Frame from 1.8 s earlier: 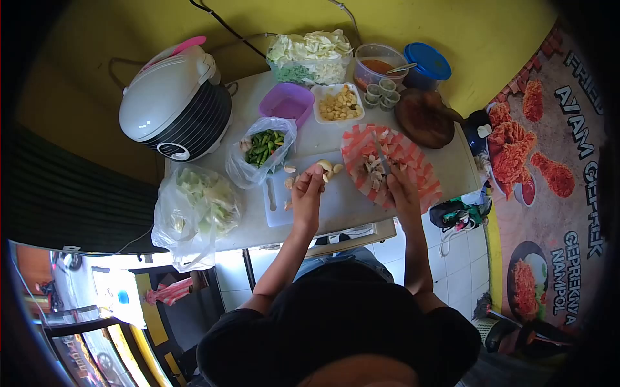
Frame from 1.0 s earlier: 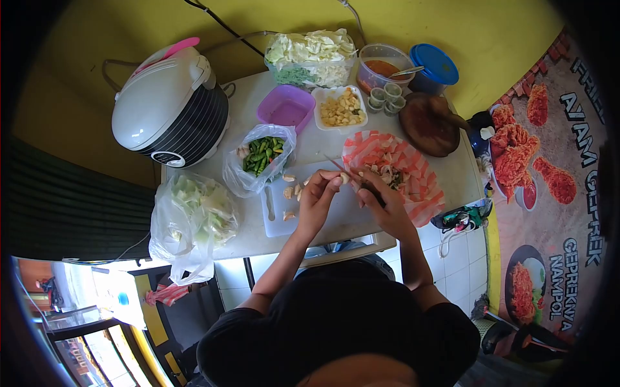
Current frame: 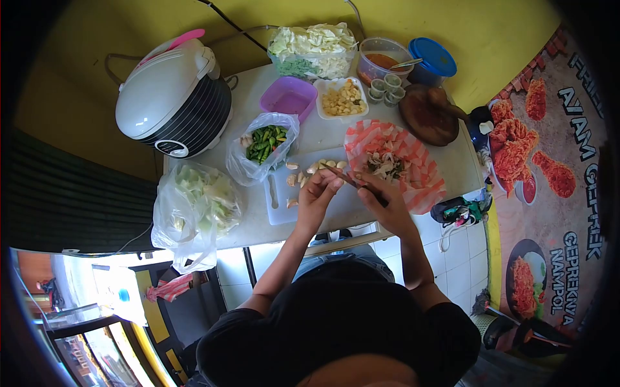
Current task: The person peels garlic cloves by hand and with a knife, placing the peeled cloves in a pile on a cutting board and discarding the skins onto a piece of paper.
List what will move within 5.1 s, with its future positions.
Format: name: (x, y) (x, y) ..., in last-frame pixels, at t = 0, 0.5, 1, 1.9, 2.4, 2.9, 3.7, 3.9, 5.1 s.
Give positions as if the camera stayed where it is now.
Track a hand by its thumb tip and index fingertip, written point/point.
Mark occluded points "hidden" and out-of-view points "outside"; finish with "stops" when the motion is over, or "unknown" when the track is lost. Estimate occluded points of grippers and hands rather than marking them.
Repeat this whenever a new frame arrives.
kitchen knife with black handle: (353, 182) (345, 189) (350, 194) (398, 156) (372, 170) (377, 156) (373, 173) (375, 174) (341, 198)
left hand: (338, 182)/(340, 178) (330, 191)/(331, 185) (332, 194)/(333, 184) (342, 189)/(340, 177) (314, 181)/(305, 166) (309, 172)/(303, 169) (320, 186)/(318, 179) (317, 184)/(317, 178) (322, 201)/(320, 192)
right hand: (361, 193)/(356, 176) (352, 202)/(345, 184) (355, 202)/(344, 187) (401, 162)/(403, 154) (377, 183)/(375, 173) (388, 152)/(387, 160) (377, 168)/(371, 170) (379, 171)/(372, 174) (350, 209)/(342, 194)

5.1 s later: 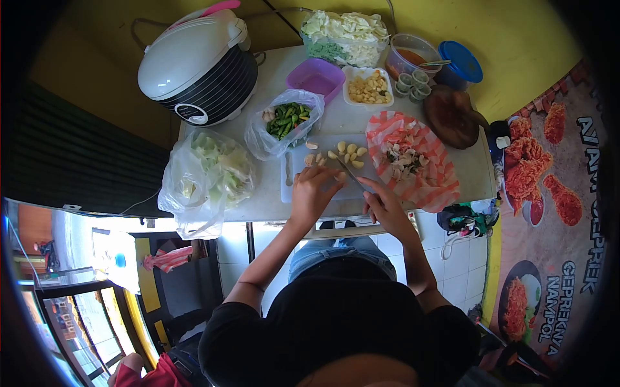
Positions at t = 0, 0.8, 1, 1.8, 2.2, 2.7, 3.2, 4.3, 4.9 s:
kitchen knife with black handle: (357, 183) (361, 181) (359, 183) (356, 191) (354, 189) (352, 187) (354, 186) (354, 188) (359, 167)
garlic clove: (341, 176) (334, 172) (338, 173) (340, 180) (340, 176) (340, 176) (340, 177) (340, 178) (335, 160)
left hand: (339, 183)/(338, 175) (333, 183)/(333, 162) (340, 181)/(337, 164) (339, 184)/(337, 175) (339, 186)/(339, 176) (338, 186)/(338, 175) (338, 185)/(339, 175) (338, 185)/(340, 177) (333, 167)/(332, 156)
right hand: (366, 195)/(360, 180) (370, 197)/(364, 181) (368, 198)/(362, 182) (361, 208)/(357, 189) (361, 207)/(357, 189) (359, 206)/(355, 186) (360, 204)/(355, 186) (360, 201)/(355, 184) (362, 188)/(360, 165)

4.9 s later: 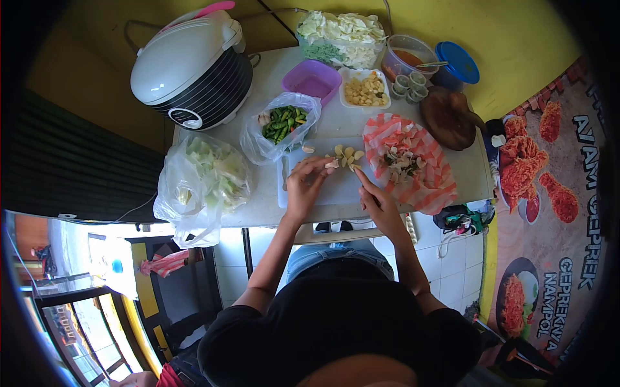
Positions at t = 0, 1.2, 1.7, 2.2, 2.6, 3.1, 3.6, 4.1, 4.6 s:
kitchen knife with black handle: (356, 171) (357, 177) (360, 180) (356, 184) (364, 185) (366, 184) (358, 181) (359, 180) (360, 169)
garlic clove: (332, 164) (346, 175) (349, 175) (348, 183) (352, 184) (354, 179) (348, 172) (345, 169) (350, 166)
left hand: (331, 172)/(329, 161) (340, 181)/(342, 168) (343, 182)/(345, 168) (342, 188)/(347, 178) (345, 187)/(351, 175) (348, 184)/(352, 172) (346, 177)/(351, 167) (342, 178)/(346, 169) (345, 174)/(350, 161)

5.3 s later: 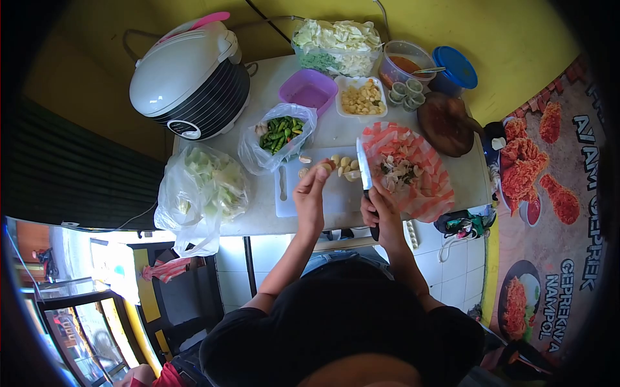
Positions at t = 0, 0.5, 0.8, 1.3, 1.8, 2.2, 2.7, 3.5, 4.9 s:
kitchen knife with black handle: (366, 182) (413, 163) (411, 175) (349, 195) (396, 173) (357, 203) (354, 206) (353, 195) (371, 196)
garlic clove: (325, 167) (320, 173) (316, 174) (310, 175) (344, 185) (339, 195) (337, 200) (344, 193) (348, 186)
left hand: (323, 171)/(327, 161) (317, 175)/(322, 166) (315, 177)/(317, 168) (304, 178)/(307, 168) (343, 193)/(343, 180) (342, 201)/(343, 194) (337, 204)/(340, 191) (339, 199)/(341, 191) (340, 188)/(348, 180)
right hand: (373, 191)/(365, 174) (411, 172)/(408, 169) (404, 174)/(407, 167) (348, 206)/(359, 200) (390, 176)/(390, 158) (365, 213)/(357, 192) (364, 216)/(355, 197) (362, 208)/(354, 191) (373, 204)/(375, 178)

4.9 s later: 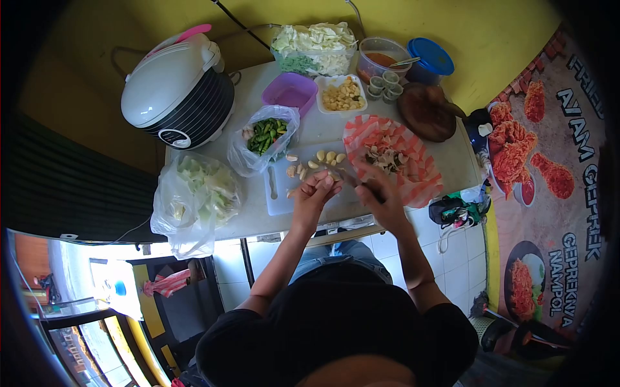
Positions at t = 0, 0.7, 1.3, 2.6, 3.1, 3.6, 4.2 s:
kitchen knife with black handle: (356, 182) (341, 181) (352, 185) (355, 170) (343, 173) (330, 193) (348, 180)
garlic clove: (334, 176) (330, 178) (334, 170) (336, 163) (322, 174) (324, 185) (331, 186)
left hand: (327, 179)/(334, 171) (328, 182)/(333, 172) (328, 172)/(335, 164) (328, 161)/(339, 149) (321, 178)/(325, 167) (321, 192)/(323, 181) (326, 194)/(326, 179)
right hand: (359, 190)/(358, 165) (350, 191)/(345, 171) (356, 182)/(344, 169) (363, 182)/(359, 163) (348, 186)/(344, 169) (336, 204)/(333, 179) (354, 192)/(349, 172)

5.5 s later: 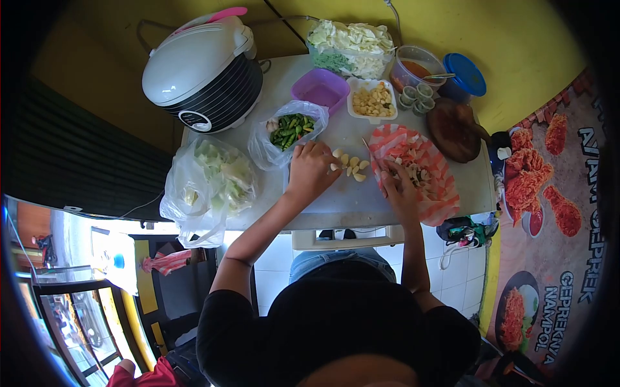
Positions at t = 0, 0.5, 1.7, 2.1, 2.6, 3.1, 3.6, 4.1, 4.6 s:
kitchen knife with black handle: (377, 163) (370, 157) (367, 156) (402, 165) (438, 186) (405, 179) (360, 178) (369, 188) (370, 189)
garlic clove: (310, 193) (310, 193) (310, 193) (310, 193) (310, 193) (310, 193) (318, 193) (342, 190) (343, 188)
left hand: (338, 170)/(336, 166) (339, 168)/(338, 166) (342, 174)/(339, 168) (363, 174)/(356, 169) (405, 159)/(405, 150) (320, 163)/(319, 151) (316, 200)/(315, 191) (344, 199)/(341, 188) (342, 199)/(332, 197)
right hand: (384, 175)/(383, 163) (378, 171)/(377, 158) (361, 171)/(363, 164) (393, 167)/(395, 162) (435, 183)/(435, 172) (409, 190)/(404, 175) (364, 191)/(358, 171) (373, 201)/(368, 181) (373, 205)/(369, 185)

